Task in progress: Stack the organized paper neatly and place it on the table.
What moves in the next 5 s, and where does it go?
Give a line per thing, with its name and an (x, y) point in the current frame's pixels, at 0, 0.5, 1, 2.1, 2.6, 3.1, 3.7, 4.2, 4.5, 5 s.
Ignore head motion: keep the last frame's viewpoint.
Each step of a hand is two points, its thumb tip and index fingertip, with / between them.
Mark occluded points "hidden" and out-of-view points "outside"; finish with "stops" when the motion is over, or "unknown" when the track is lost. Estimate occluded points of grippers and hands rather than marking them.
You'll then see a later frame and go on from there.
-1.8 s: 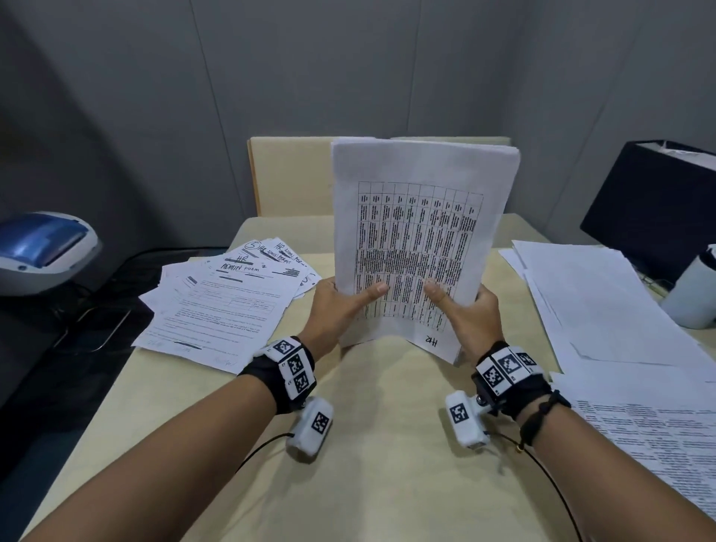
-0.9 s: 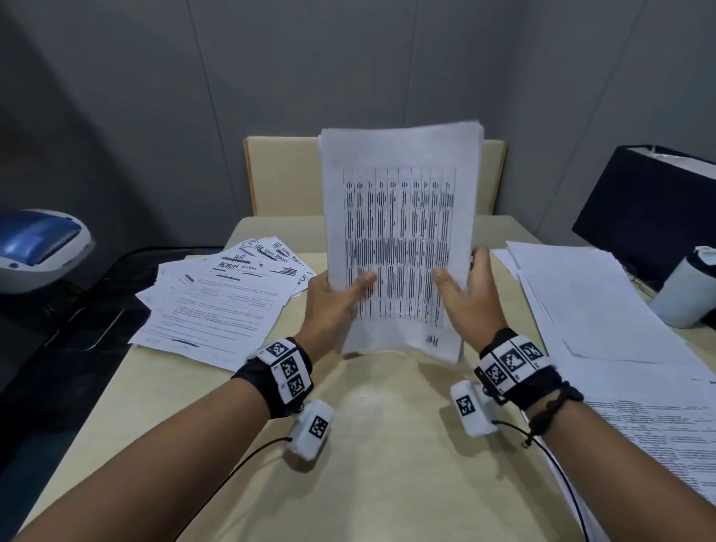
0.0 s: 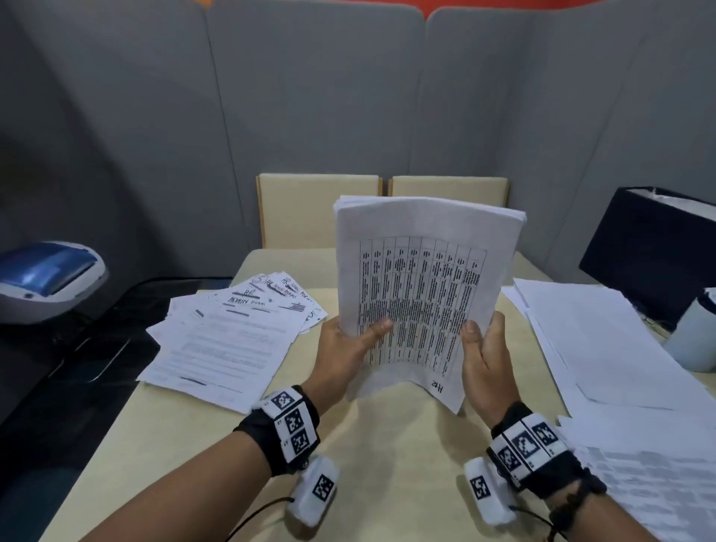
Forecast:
stack of printed tables marked HR: (420, 300) (424, 299) (420, 297) (426, 346) (431, 349) (455, 343) stops
stack of blank white sheets: (593, 344) (593, 344) (593, 344) (593, 344) (593, 344) (593, 344) (593, 344) (578, 338) (573, 336) (573, 332)
left hand: (388, 321)/(379, 308) (396, 327)/(387, 309) (392, 330)/(385, 322) (401, 371)/(389, 364) (406, 368)/(381, 366) (518, 401)/(510, 366) (561, 423)/(579, 382) (557, 424)/(557, 385) (558, 423)/(552, 386) (559, 424)/(552, 382)
right hand: (471, 322)/(467, 317) (464, 333)/(466, 331) (459, 341)/(462, 334) (473, 361)/(486, 362) (496, 393)/(505, 370) (556, 456)/(561, 446) (655, 344)/(659, 346) (599, 338)/(643, 332) (593, 334)/(627, 342) (590, 331)/(628, 324)

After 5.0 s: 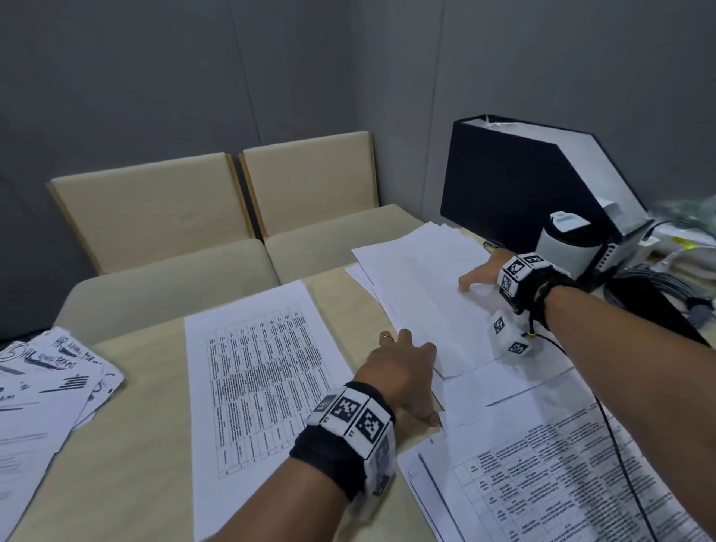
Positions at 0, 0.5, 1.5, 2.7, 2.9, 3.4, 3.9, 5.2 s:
stack of blank white sheets: (439, 297) (432, 291) (90, 300) outside outside outside outside outside
left hand: (438, 426)/(425, 370) (436, 426)/(424, 368) outside outside outside outside outside unknown
right hand: (455, 290)/(489, 269) (458, 289)/(471, 265) (224, 463)/(264, 360) outside/(167, 489) outside outside outside outside

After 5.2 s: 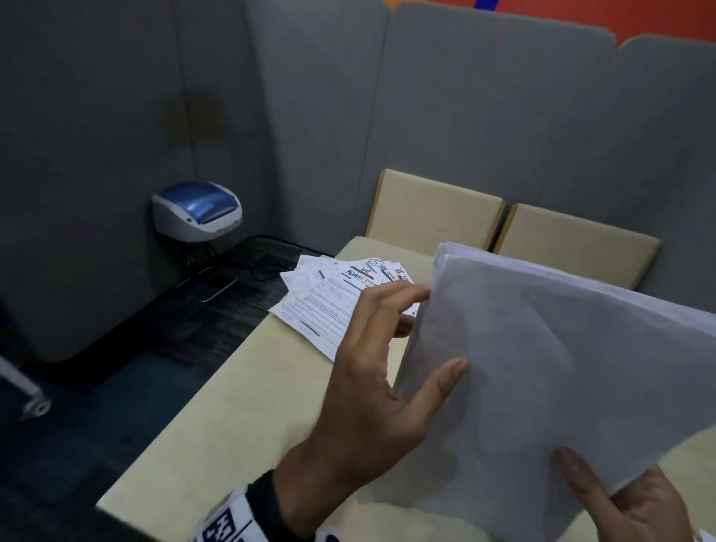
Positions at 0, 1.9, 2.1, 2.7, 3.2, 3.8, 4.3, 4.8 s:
stack of blank white sheets: (543, 386) hidden hidden hidden (572, 374) (555, 385) (561, 396) (550, 408)

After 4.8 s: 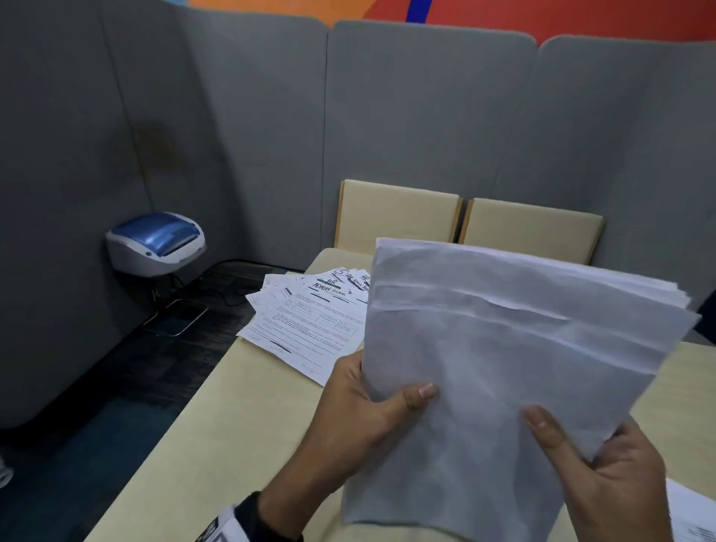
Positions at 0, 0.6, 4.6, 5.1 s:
stack of blank white sheets: (498, 386) (517, 389) (664, 385) (664, 385)
stack of printed task list sheets: (691, 512) (691, 512) outside outside
left hand: (427, 391)/(421, 369) (462, 442)/(454, 412) unknown
right hand: (531, 423)/(543, 403) (505, 434)/(515, 409) outside outside

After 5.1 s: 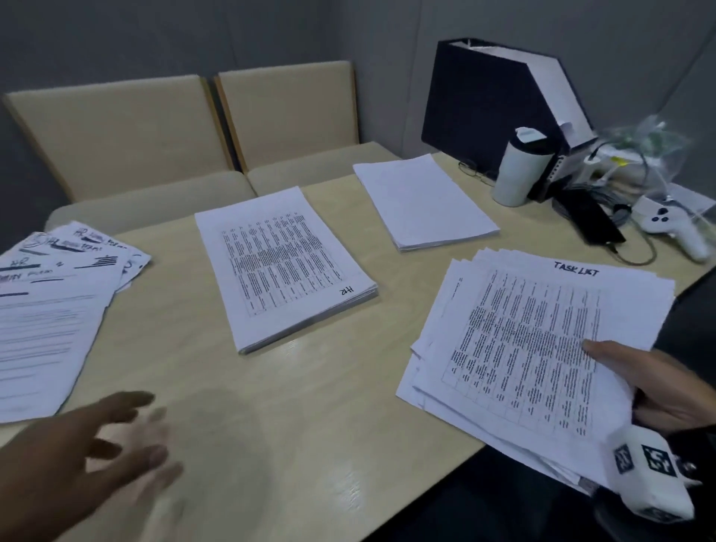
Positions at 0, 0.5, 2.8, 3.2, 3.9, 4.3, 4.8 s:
stack of printed task list sheets: (535, 349) hidden hidden (220, 323) (272, 431) (289, 375) (297, 385)
loose pile of HR admin forms: (56, 313) hidden outside stops

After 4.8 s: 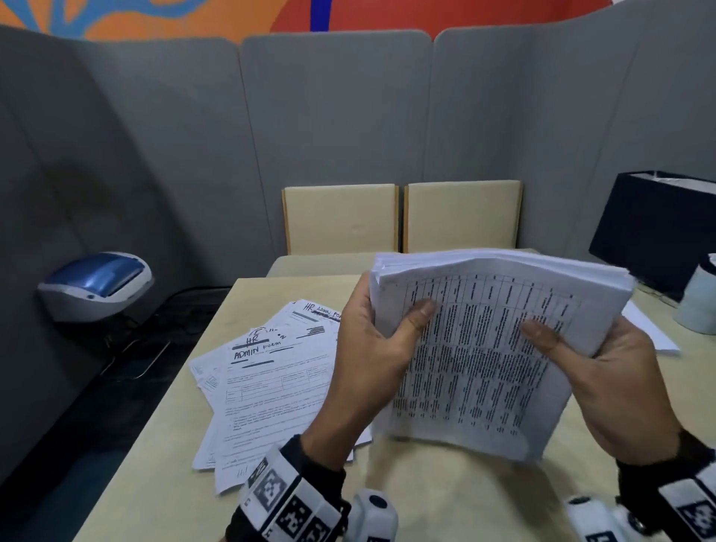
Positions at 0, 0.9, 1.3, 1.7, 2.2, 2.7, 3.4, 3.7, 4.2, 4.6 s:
stack of printed task list sheets: (481, 355) (480, 377) (482, 374) (479, 367) (481, 366) (487, 358) (621, 421) (588, 418) stops
loose pile of HR admin forms: (272, 391) (272, 391) (272, 391) (272, 391) (272, 391) (272, 391) (272, 391) (272, 391) (272, 391) (300, 405)
left hand: (430, 305)/(410, 277) (402, 311)/(410, 257) (397, 307)/(409, 265) (431, 339)/(426, 325) (432, 344)/(423, 329) (440, 383)/(432, 363) (337, 403)/(322, 369) (316, 410)/(285, 405) (272, 391)/(253, 377) (268, 420)/(244, 424)
right hand: (534, 332)/(535, 304) (548, 326)/(561, 286) (543, 331)/(565, 295) (503, 360)/(505, 339) (518, 354)/(520, 332) (504, 401)/(503, 371) (644, 451)/(642, 444) (680, 453)/outside (351, 408)/(364, 395) (323, 419)/(353, 372)

